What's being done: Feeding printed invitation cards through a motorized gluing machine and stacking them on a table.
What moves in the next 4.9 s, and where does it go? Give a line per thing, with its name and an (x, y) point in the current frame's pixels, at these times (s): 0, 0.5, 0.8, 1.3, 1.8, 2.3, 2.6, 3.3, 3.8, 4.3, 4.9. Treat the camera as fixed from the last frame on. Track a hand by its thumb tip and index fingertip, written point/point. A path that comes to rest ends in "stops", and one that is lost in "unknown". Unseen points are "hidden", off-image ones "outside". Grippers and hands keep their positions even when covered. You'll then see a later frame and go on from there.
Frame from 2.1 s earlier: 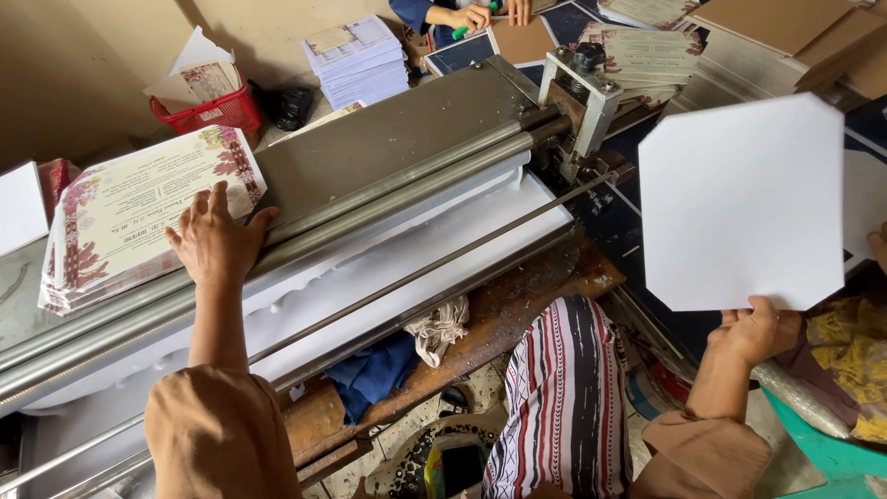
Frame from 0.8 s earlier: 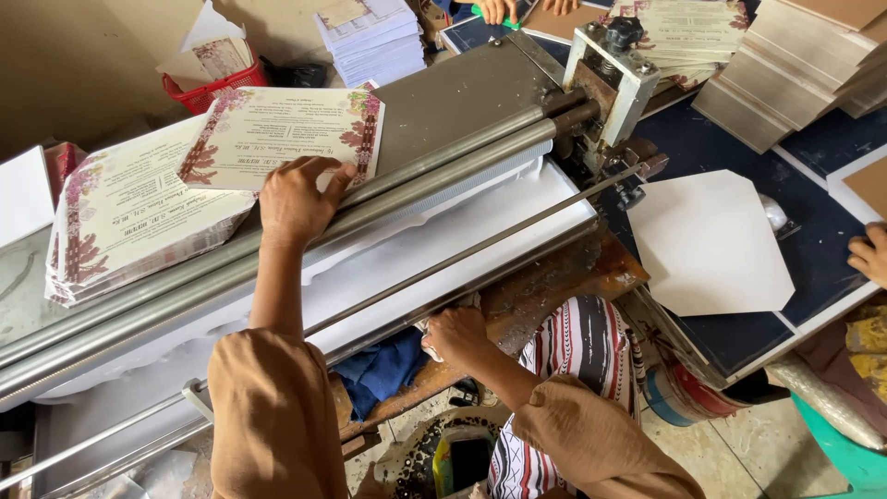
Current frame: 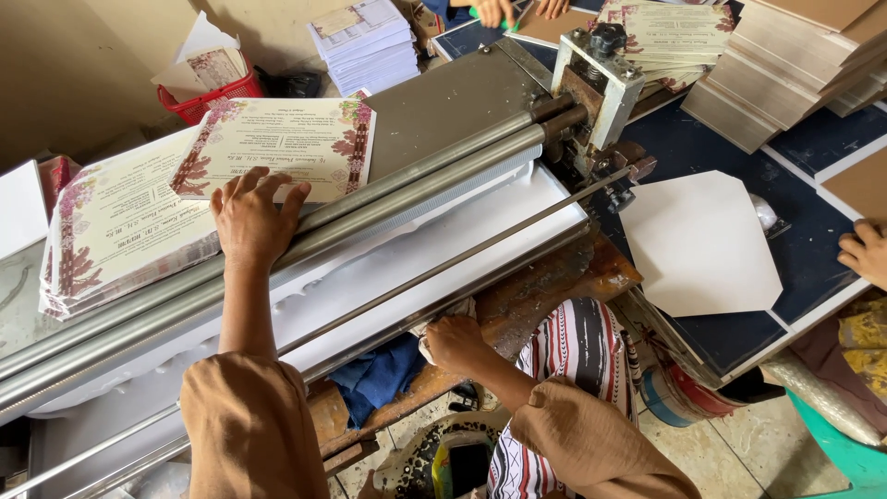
floral invitation card: (274, 148) (275, 149) (275, 148) (275, 149) (336, 180) (409, 273) (669, 154) (703, 252) stops
floral invitation card: (136, 216) (136, 216) (136, 216) (136, 216) (136, 216) (136, 216) (136, 216) (147, 211) (271, 159) (270, 161) (264, 161)
left hand: (305, 185)/(289, 180) (296, 188)/(280, 183) (292, 190)/(276, 182) (289, 193)/(274, 183) (318, 207)/(309, 206) (264, 214)/(233, 193) (255, 218)/(207, 189) (215, 196)/(223, 216) (365, 187)/(345, 183) (343, 181)/(325, 183) (325, 185)/(307, 186)
right hand: (440, 347)/(445, 353) (437, 350)/(441, 351) (431, 348)/(435, 347) (419, 356)/(424, 350) (407, 257)/(412, 234) (498, 298)/(499, 302) (749, 268)/(771, 287) (727, 266)/(760, 269) (512, 293)/(529, 263) (509, 307)/(518, 281) (505, 312)/(512, 290)

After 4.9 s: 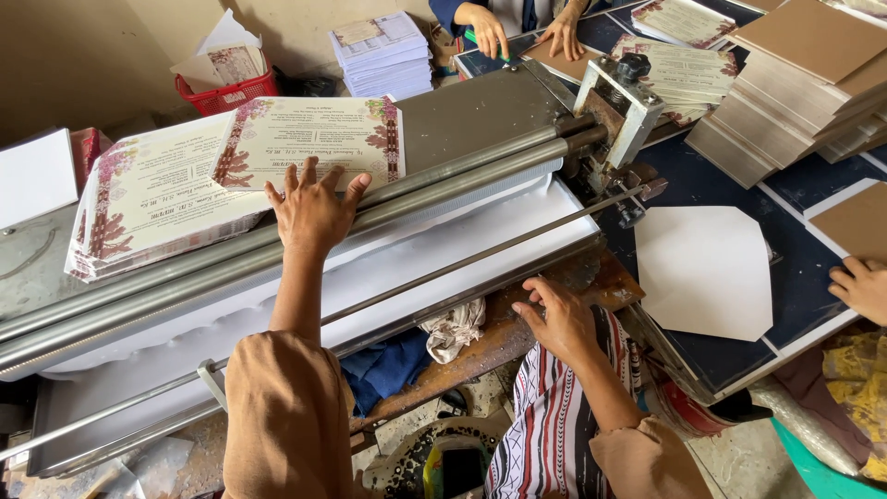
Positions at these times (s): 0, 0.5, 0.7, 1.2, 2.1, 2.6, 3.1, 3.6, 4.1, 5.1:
floral invitation card: (309, 143) (308, 143) (306, 145) (376, 168) (783, 186) (705, 269) stops
floral invitation card: (166, 189) (166, 189) (166, 189) (166, 189) (166, 189) (196, 177) (201, 180) (196, 178) (276, 143) (268, 149)
left hand: (367, 170)/(343, 171) (361, 172)/(337, 172) (360, 172)/(336, 174) (373, 187)/(362, 190) (310, 191)/(266, 167) (263, 166)/(259, 183) (273, 180)/(263, 184) (266, 159)/(267, 161) (369, 163)/(349, 157) (339, 167)/(310, 166)
right hand: (518, 309)/(526, 289) (518, 311)/(526, 291) (517, 303)/(524, 291) (453, 238)/(454, 218) (754, 294)/(775, 302) (742, 305)/(765, 314) (469, 342)/(472, 319) (481, 341)/(487, 323) (484, 343)/(486, 323) (475, 345)/(480, 327)

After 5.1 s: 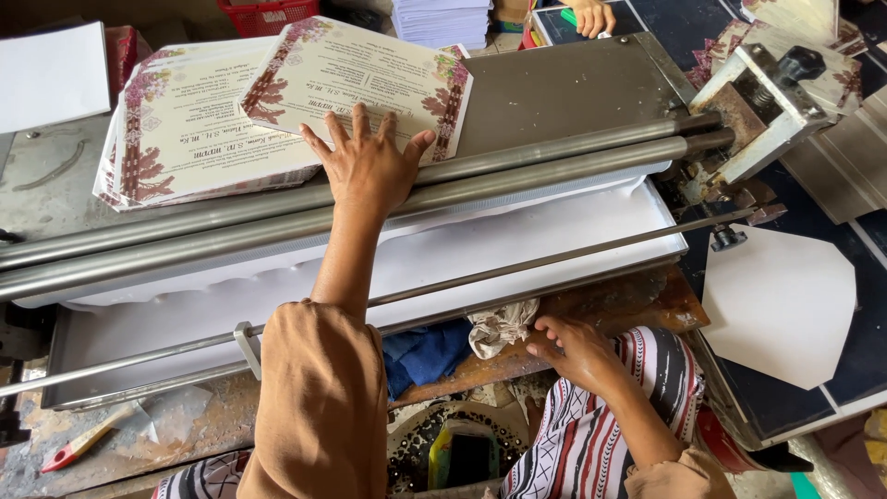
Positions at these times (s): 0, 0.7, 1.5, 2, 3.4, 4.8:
floral invitation card: (360, 90) (427, 98) (533, 265) (878, 289) (784, 308) (784, 308)
floral invitation card: (208, 125) (208, 125) (208, 125) (208, 125) (420, 123) (408, 125)
left hand: (434, 127)/(392, 117) (467, 139)/(442, 134) (403, 136)/(372, 108) (367, 147)/(347, 107) (501, 152)/(465, 130) (444, 149)/(413, 127)
right hand: (533, 349)/(539, 329) (551, 272)/(560, 261) (655, 304)/(655, 310) (848, 380)/(863, 400) (491, 350)/(508, 344) (499, 343)/(494, 330)

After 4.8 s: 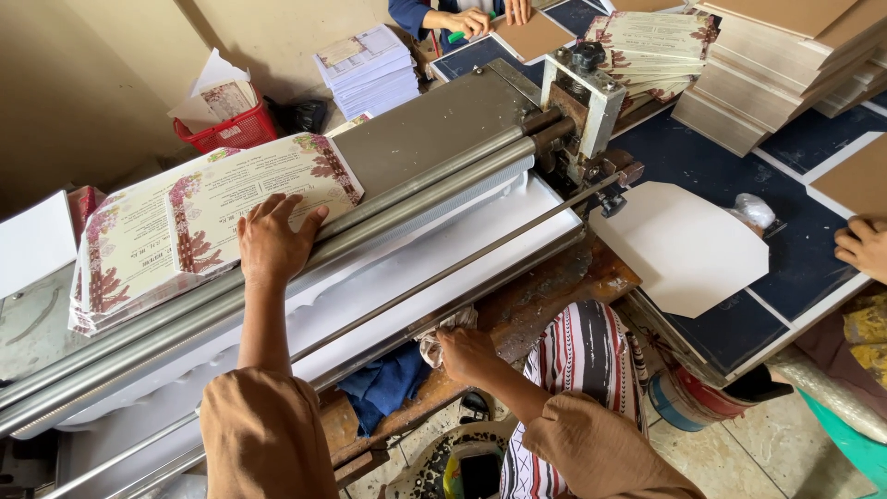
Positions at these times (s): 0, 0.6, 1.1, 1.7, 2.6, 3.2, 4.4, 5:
floral invitation card: (263, 202) (266, 201) (263, 201) (263, 197) (351, 216) (584, 182) (736, 261) (736, 261)
floral invitation card: (150, 243) (150, 243) (150, 243) (150, 243) (150, 243) (150, 243) (294, 188) (312, 186)
left hand: (326, 208)/(301, 198) (310, 211)/(288, 203) (302, 212)/(284, 204) (292, 210)/(271, 203) (343, 204)/(340, 204) (287, 221)/(257, 204) (371, 199)/(356, 185) (350, 202)/(331, 189)
right hand: (449, 356)/(445, 346) (451, 358)/(441, 346) (450, 359)/(441, 347) (450, 361)/(442, 347) (431, 256)/(418, 240) (638, 247)/(681, 229) (450, 356)/(464, 352) (460, 359)/(462, 362)

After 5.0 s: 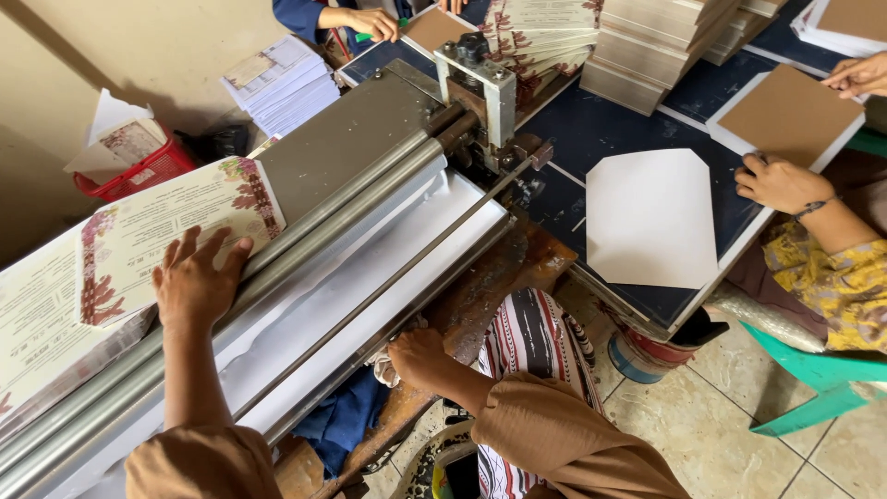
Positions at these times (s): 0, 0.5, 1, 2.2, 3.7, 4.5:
floral invitation card: (180, 238) (179, 236) (182, 234) (178, 235) (322, 305) (632, 214)
left hand: (246, 241)/(227, 229) (233, 241)/(211, 227) (228, 245)/(206, 230) (223, 244)/(197, 238) (154, 257)/(145, 248) (132, 273)/(140, 281)
right hand: (410, 371)/(413, 373) (402, 372)/(410, 373) (411, 365)/(412, 369) (408, 360)/(411, 367) (407, 287)/(405, 291) (704, 244)/(733, 253)

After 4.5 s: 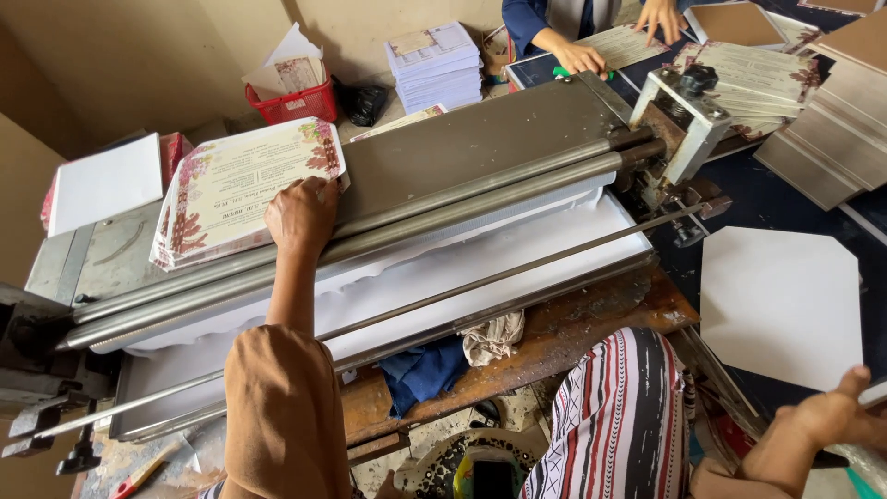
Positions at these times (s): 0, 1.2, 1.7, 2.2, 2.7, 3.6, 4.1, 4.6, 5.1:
floral invitation card: (254, 183) (350, 159) (366, 149) (366, 149) (372, 152) (386, 151) (442, 215) (584, 273) (787, 292)
left hand: (329, 182)/(327, 191) (415, 171)/(415, 157) (422, 178)/(404, 164) (398, 185)/(380, 167) (394, 186)/(375, 166) (407, 186)/(393, 180) (405, 184)/(395, 174) (362, 191)/(342, 174) (355, 199)/(332, 166)
right hand: (868, 368)/outside (485, 341)/(492, 348) (493, 346)/(497, 353) (493, 362)/(499, 364) (502, 369)/(502, 367) (501, 280)/(496, 277) (507, 253)/(500, 253) (686, 284)/(700, 285) (823, 351)/(827, 366)

